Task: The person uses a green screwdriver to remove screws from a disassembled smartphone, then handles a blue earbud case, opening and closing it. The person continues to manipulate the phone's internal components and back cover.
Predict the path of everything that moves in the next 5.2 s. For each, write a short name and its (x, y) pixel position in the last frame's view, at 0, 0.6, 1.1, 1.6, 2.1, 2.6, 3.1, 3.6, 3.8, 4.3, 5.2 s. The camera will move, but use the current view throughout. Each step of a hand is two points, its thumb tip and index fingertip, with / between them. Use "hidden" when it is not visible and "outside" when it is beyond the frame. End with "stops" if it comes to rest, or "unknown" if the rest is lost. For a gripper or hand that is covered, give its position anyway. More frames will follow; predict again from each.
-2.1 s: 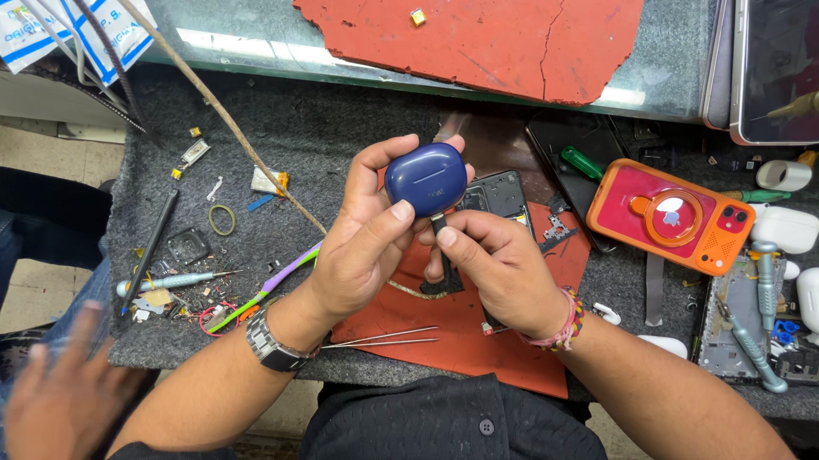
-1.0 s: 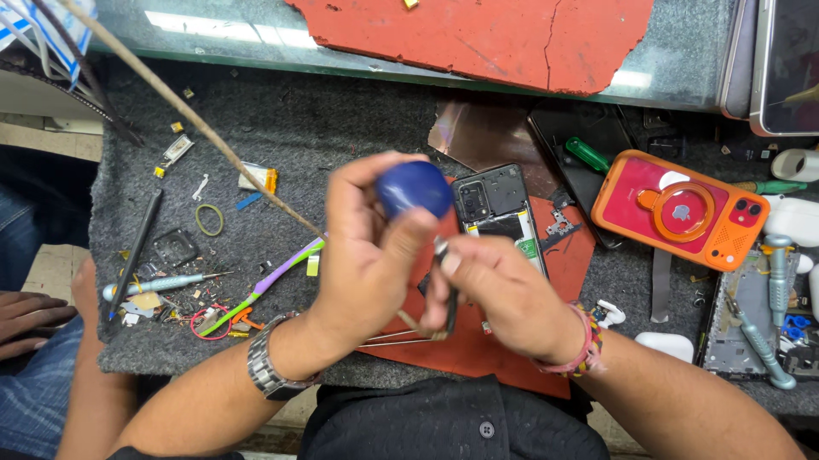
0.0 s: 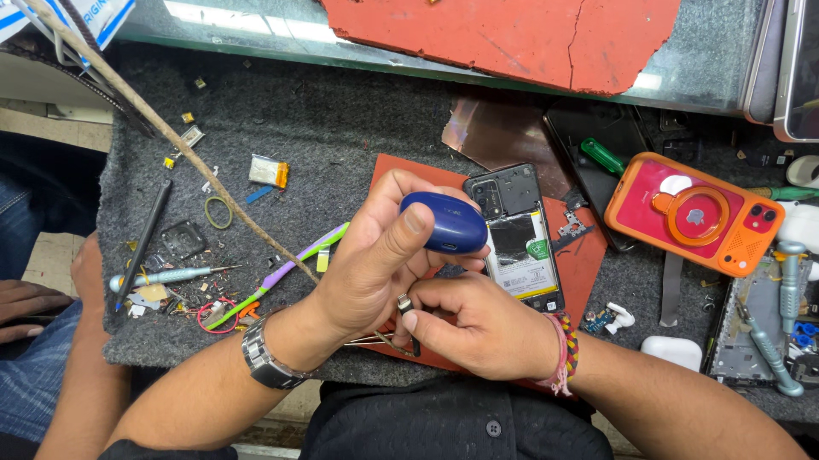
blue earbud case: (447, 222) (443, 213) (428, 191) (437, 198) (444, 198) (455, 191) (473, 198) (479, 207) stops
braided charging cable with black plug: (408, 319) (412, 315) (447, 262) (448, 265) (448, 263) (444, 271) hidden hidden hidden hidden (418, 238)
left hand: (413, 207)/(438, 200) (409, 206)/(435, 183) (409, 197)/(422, 151) (438, 212)/(434, 161) (415, 204)/(441, 157) (442, 230)/(447, 149) (454, 230)/(465, 172) (461, 241)/(474, 181) (459, 239)/(472, 172) (456, 236)/(470, 168) (461, 244)/(456, 153)
right hand: (409, 321)/(406, 340) (415, 311)/(411, 333) (447, 264)/(438, 286) (450, 260)/(440, 280) (451, 255)/(422, 248) (453, 247)/(432, 265) (496, 230)/(509, 231) (512, 206)/(503, 184) (512, 206)/(503, 187) (511, 206)/(501, 187) (537, 183)/(533, 161)

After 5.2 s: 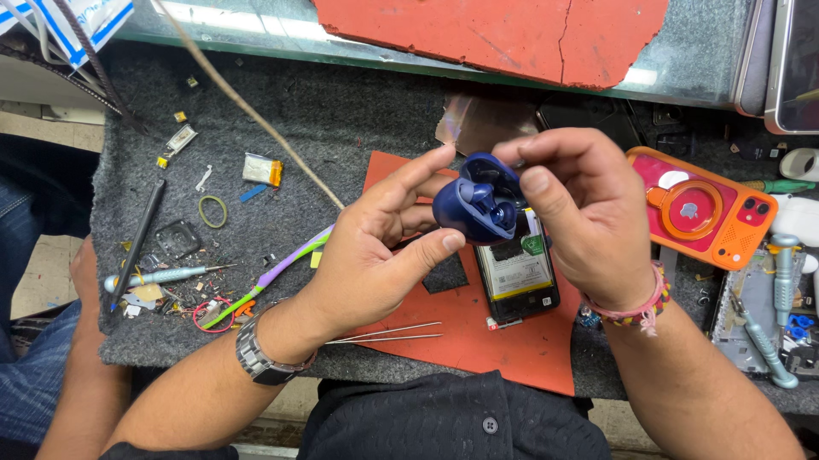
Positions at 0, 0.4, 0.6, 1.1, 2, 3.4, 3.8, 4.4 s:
blue earbud case: (475, 204) (464, 198) (463, 197) (465, 199) (458, 199) (437, 160) stops
blue earbud: (503, 213) (503, 213) (494, 202) (497, 202) (499, 192) hidden hidden hidden
left hand: (455, 240)/(449, 149) (454, 238)/(438, 149) (454, 239)/(439, 149) (449, 232)/(445, 155) (440, 215)/(433, 154) (412, 182)/(417, 134) stops
right hand: (530, 177)/(525, 156) (508, 218)/(502, 185) (504, 215)/(495, 182) (506, 211)/(496, 180) (519, 200)/(507, 176) unknown

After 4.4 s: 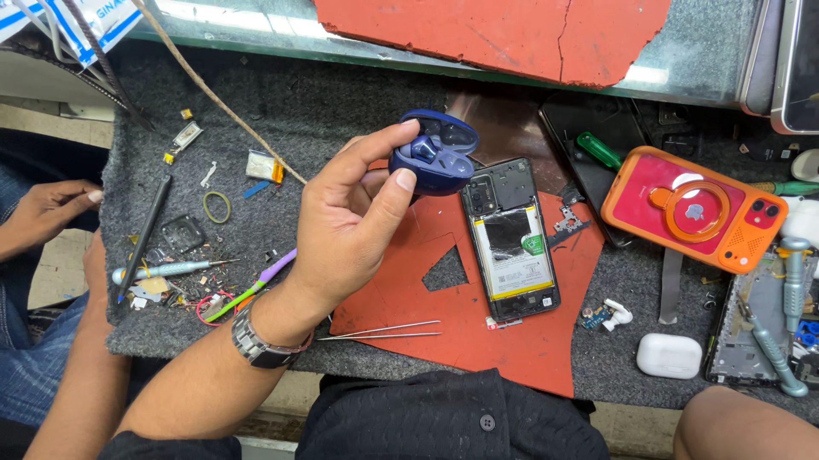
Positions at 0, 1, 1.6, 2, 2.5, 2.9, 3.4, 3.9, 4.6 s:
blue earbud case: (434, 155) (477, 185) (476, 185) (469, 178) (466, 188) (461, 188) (443, 191) (440, 189) (445, 229)
blue earbud: hidden (507, 190) (502, 190) (486, 189) (501, 217) stops
left hand: (408, 177)/(415, 126) (454, 233)/(463, 186) (456, 236)/(466, 186) (455, 228)/(459, 179) (455, 232)/(440, 145) (453, 230)/(443, 163) (450, 240)/(403, 180) (413, 203)/(425, 160) (410, 231)/(437, 197)
right hand: outside (495, 210)/(520, 169) (508, 197)/(517, 180) (495, 210)/(499, 172) (474, 230)/(497, 169) (490, 230)/(530, 186) (454, 238)/(472, 219) (456, 256)/(479, 219) (458, 264)/(498, 225)

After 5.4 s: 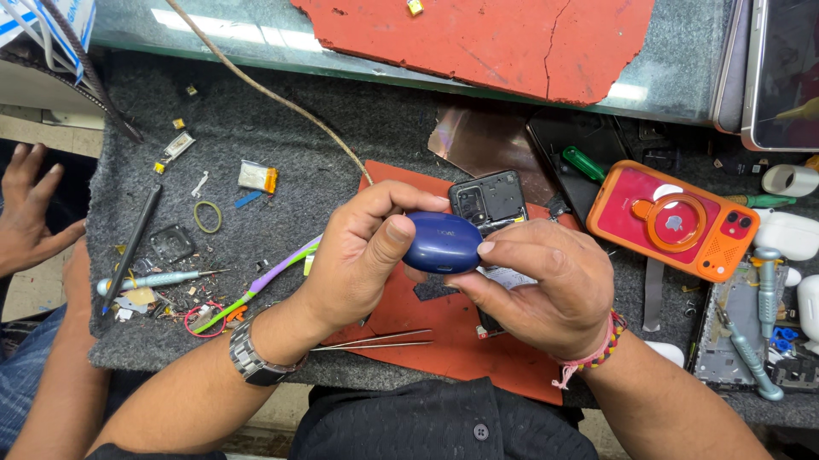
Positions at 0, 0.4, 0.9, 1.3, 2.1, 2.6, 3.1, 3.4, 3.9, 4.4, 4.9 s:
blue earbud case: (442, 243) (439, 201) (459, 214) (468, 228) (472, 228) (469, 221) (445, 194) (403, 165) (403, 173) (416, 189) (420, 189)
braided charging cable with black plug: (369, 318) (369, 318) (369, 318) (369, 318) (369, 318) (369, 318) (369, 318) (370, 309) (381, 313) (453, 226) (453, 227)
left hand: (400, 226)/(438, 209) (427, 230)/(421, 173) (449, 254)/(442, 177) (454, 266)/(436, 168) (454, 273)/(437, 172) (448, 257)/(432, 166) (433, 223)/(424, 163) (400, 193)/(366, 151) (393, 200)/(356, 139) (407, 219)/(396, 152) (413, 220)/(403, 150)
right hand: (450, 280)/(491, 247) (451, 259)/(480, 234) (480, 240)/(492, 186) (501, 214)/(483, 202) (514, 190)/(474, 207) (515, 186)/(481, 209) (498, 220)/(488, 182) (408, 323)/(375, 303) (400, 316)/(388, 300) (464, 235)/(442, 220) (463, 237)/(443, 228)

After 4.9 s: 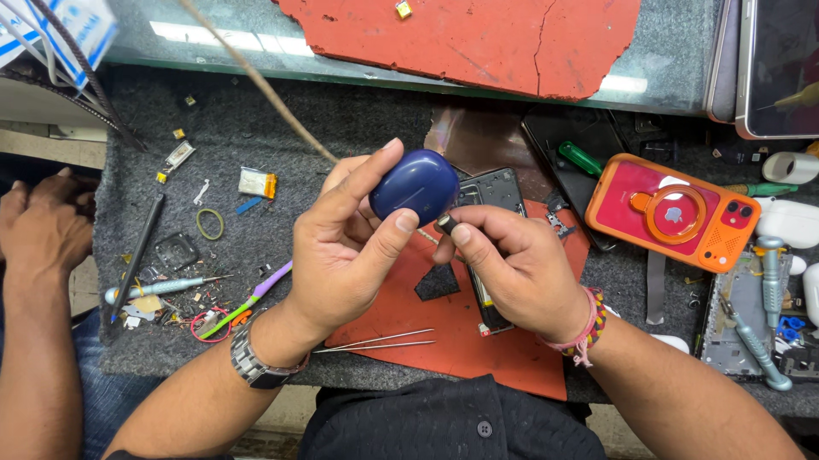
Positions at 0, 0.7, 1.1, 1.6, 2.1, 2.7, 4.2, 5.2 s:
blue earbud case: (415, 188) (428, 192) (425, 192) (424, 191) (409, 183) (452, 210) (104, 100) (216, 148)
braided charging cable with black plug: (448, 225) (452, 228) (450, 228) (451, 230) (432, 253) hidden (381, 277) (381, 277)
left hand: (409, 219)/(397, 151) (436, 243)/(416, 152) (433, 237)/(411, 150) (433, 237)/(411, 146) (419, 228)/(395, 145) (446, 248)/(418, 133) (59, 129)/(118, 85) (236, 127)/(229, 131)
right hand: (460, 235)/(441, 226) (463, 234)/(444, 232) (451, 245)/(440, 219) (445, 247)/(441, 202) (434, 280)/(418, 229) (482, 219)/(473, 195) (587, 187)/(578, 166) (561, 220)/(566, 198)

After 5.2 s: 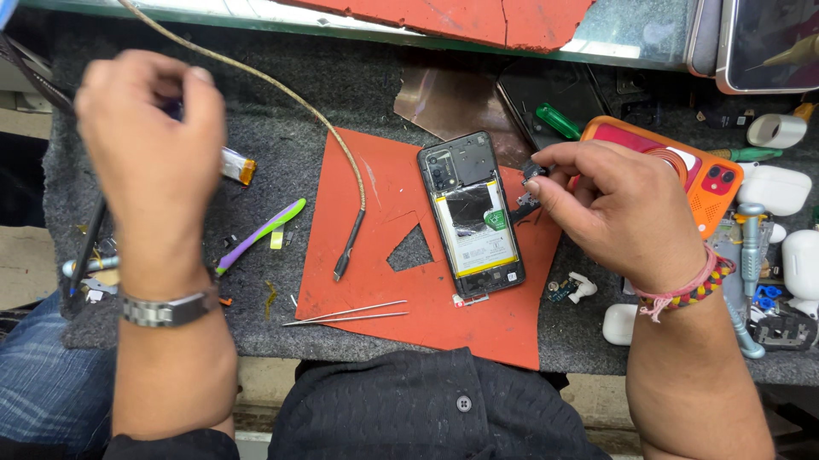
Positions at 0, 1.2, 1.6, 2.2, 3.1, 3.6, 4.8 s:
disassembled black smartphone: (471, 215) (449, 222) (441, 221) (431, 201) (393, 204) (408, 206) (410, 204)
green screwdriver: (558, 123) (558, 123) (558, 123) (561, 122) (535, 182) (519, 280) (476, 254)
left hand: (191, 85)/(184, 90) (483, 291)/(487, 203) (465, 281)/(478, 211) (417, 260)/(462, 187) (413, 254)/(388, 189) (418, 263)/(401, 174) (425, 253)/(425, 154)
right hand: (536, 186)/(542, 164) (538, 176)/(547, 151) (550, 155)/(560, 135) (569, 136)/(582, 122) (546, 199)/(545, 173) (527, 300)/(528, 269) (468, 240)/(444, 220)

